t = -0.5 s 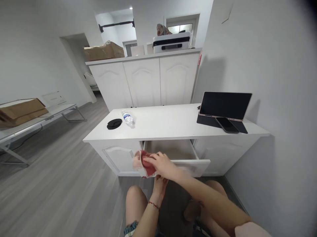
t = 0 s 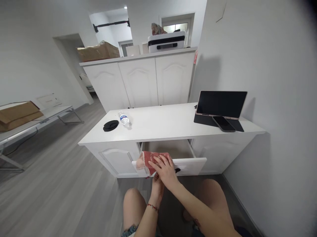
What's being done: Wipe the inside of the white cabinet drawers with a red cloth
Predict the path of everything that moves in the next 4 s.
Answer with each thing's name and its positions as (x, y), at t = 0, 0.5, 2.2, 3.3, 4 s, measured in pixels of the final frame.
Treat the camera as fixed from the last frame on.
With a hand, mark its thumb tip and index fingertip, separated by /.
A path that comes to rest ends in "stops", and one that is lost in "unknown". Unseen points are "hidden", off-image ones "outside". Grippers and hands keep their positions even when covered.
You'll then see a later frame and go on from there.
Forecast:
red patterned cloth: (151, 161) (177, 160) (146, 170) (197, 179) (190, 184)
white drawer with black handle: (168, 157) (167, 157) (169, 160) (168, 157) (166, 149)
left hand: (164, 172)/(162, 169) (164, 170)/(163, 173) (148, 196)/(148, 198) (167, 168)/(164, 170) (166, 152)/(163, 154)
right hand: (156, 169)/(149, 161) (184, 167)/(176, 160) (149, 167)/(142, 167) (200, 181)/(199, 173) (189, 179)/(182, 176)

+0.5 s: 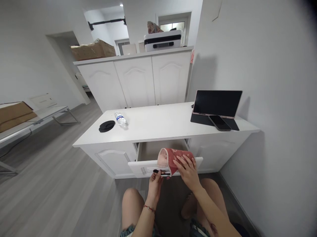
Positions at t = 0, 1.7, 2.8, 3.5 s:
red patterned cloth: (173, 160) (143, 171) (194, 179) (186, 184)
white drawer with black handle: (163, 158) (166, 161) (165, 158) (163, 150)
left hand: (161, 171)/(160, 174) (145, 198)/(145, 200) (164, 169)/(161, 171) (163, 152)/(160, 155)
right hand: (180, 167)/(173, 161) (145, 168)/(138, 168) (197, 181)/(196, 173) (186, 179)/(178, 177)

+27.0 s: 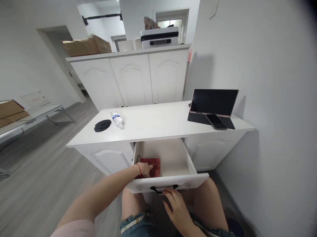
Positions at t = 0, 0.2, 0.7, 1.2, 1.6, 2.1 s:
red patterned cloth: (151, 167) (150, 167) (150, 163) (147, 166) (129, 157) (131, 182)
left hand: (149, 184)/(154, 167) (152, 184)/(154, 166) (159, 177)/(162, 177) (147, 165)/(151, 160) (125, 154)/(125, 148) (140, 178)/(139, 174)
right hand: (167, 201)/(162, 194) (168, 201)/(162, 194) (170, 199)/(162, 191) (169, 194)/(162, 192) (167, 190)/(162, 189) (166, 185)/(161, 184)

